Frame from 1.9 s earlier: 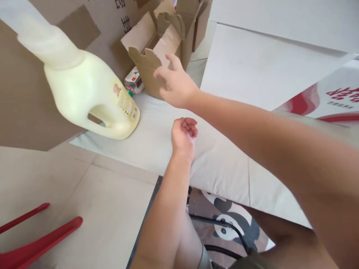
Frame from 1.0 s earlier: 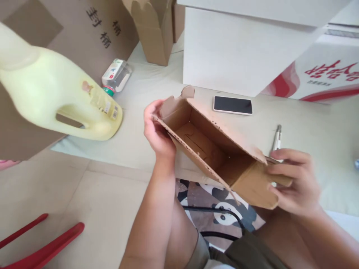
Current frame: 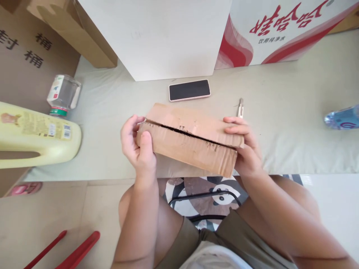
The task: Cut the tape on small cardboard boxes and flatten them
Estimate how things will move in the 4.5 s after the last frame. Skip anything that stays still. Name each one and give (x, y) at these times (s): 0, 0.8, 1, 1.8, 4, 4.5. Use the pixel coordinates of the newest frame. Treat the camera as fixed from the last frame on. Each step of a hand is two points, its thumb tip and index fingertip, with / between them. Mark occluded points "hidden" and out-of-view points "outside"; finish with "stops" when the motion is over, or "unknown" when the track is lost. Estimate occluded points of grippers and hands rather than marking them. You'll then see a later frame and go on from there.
small brown cardboard box: (191, 140) (173, 117) (174, 97) (186, 143) (192, 157) (190, 156)
white utility knife: (241, 108) (241, 108) (241, 108) (241, 108) (212, 160) (203, 167)
left hand: (147, 134)/(136, 118) (118, 125)/(125, 119) (138, 121)/(153, 121) (142, 130)/(141, 120) (172, 150)/(175, 137) (173, 150)/(175, 138)
right hand: (235, 142)/(224, 134) (225, 137)/(212, 133) (222, 153)/(204, 132) (223, 152)/(212, 137) (212, 174)/(201, 167) (210, 170)/(189, 161)

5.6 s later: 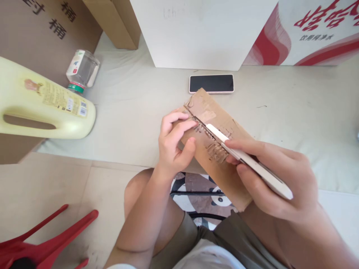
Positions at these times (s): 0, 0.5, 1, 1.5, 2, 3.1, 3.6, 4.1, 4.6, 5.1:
white utility knife: (246, 159) (234, 158) (243, 162) (242, 160) (266, 165) (271, 164) (258, 167) (263, 166) (271, 164) (272, 164)
left hand: (196, 140)/(197, 126) (197, 140)/(199, 126) (196, 139)/(199, 125) (197, 138)/(199, 126) (195, 141)/(196, 114) (195, 141)/(196, 128) (195, 141)/(190, 129) (194, 142)/(187, 131) (194, 142)/(194, 121) (195, 152)/(202, 122)
right hand: (240, 163)/(221, 152) (230, 162)/(216, 149) (242, 165)/(225, 152) (238, 163)/(222, 151) (261, 168)/(247, 159) (251, 167)/(248, 157) (244, 169)/(236, 162) (249, 167)/(243, 158) (256, 165)/(248, 152) (257, 169)/(248, 152)

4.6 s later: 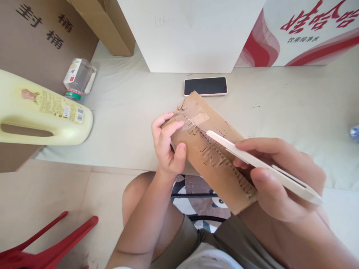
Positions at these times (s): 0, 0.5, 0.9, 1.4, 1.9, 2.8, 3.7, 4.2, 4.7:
small brown cardboard box: (212, 152) (211, 153) (213, 153) (213, 155) (187, 95) (202, 99) (210, 117) (200, 130) (183, 124)
white utility knife: (259, 164) (261, 165) (263, 165) (258, 130) (256, 121) (256, 118) stops
left hand: (185, 145)/(185, 125) (187, 155)/(192, 126) (183, 149)/(178, 118) (166, 131)/(163, 118) (127, 111)/(133, 109) (150, 115)/(147, 116) (146, 123)/(161, 125) unknown

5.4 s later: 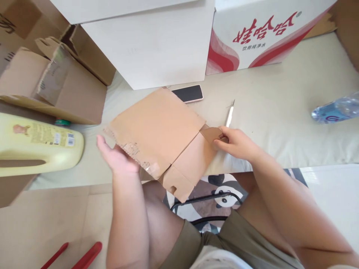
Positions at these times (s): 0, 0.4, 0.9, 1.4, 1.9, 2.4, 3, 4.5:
small brown cardboard box: (162, 140) (166, 140) (171, 125) (185, 120) hidden hidden hidden hidden
left hand: (101, 128)/(125, 124) (137, 136)/(134, 127) (152, 137)/(141, 127) (134, 126)/(138, 123) (143, 126)/(144, 127) (141, 124)/(144, 127) (179, 149)/(178, 152) (183, 146)/(178, 155)
right hand: (215, 142)/(222, 142) (213, 138)/(212, 126) (218, 130)/(220, 129) (224, 136)/(228, 145) unknown

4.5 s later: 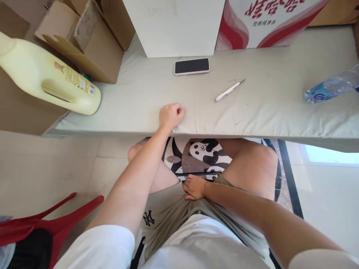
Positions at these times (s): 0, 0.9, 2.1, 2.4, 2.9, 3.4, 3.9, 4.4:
small brown cardboard box: (83, 43) (83, 43) (192, 112) (190, 112) (189, 114) (190, 111) (184, 106) (188, 113)
left hand: (183, 108)/(178, 114) (151, 93)/(147, 100) (104, 83)/(142, 81) (113, 70)/(143, 80) (143, 79)/(146, 75) (153, 77)/(156, 75) (154, 78)/(155, 71) (150, 76)/(155, 73)
right hand: (185, 198)/(187, 188) (103, 73)/(89, 61) unknown

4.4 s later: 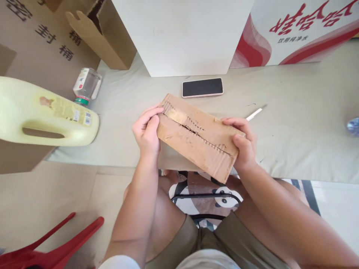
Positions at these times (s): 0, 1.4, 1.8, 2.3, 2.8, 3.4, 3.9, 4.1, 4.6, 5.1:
white utility knife: (255, 114) (255, 114) (255, 114) (255, 114) (255, 114) (255, 114) (255, 114) (253, 114) (260, 85) (235, 117)
small brown cardboard box: (197, 137) (186, 89) (184, 117) (177, 118) (173, 128) (174, 129) (176, 129) (177, 128) (172, 132) (166, 131)
left hand: (158, 113)/(163, 110) (158, 118)/(178, 131) (155, 117)/(156, 121) (166, 118)/(171, 118) (160, 137)/(166, 135) (174, 144)/(182, 130) (173, 142)/(184, 128) (173, 142)/(183, 129) (174, 144)/(176, 134) (173, 143)/(176, 134)
right hand: (231, 136)/(223, 124) (217, 135)/(214, 108) (224, 130)/(219, 123) (217, 134)/(217, 125) (215, 136)/(212, 129) (215, 136)/(213, 128) (228, 121)/(228, 121) (233, 124)/(237, 120) (254, 129)/(257, 100) unknown

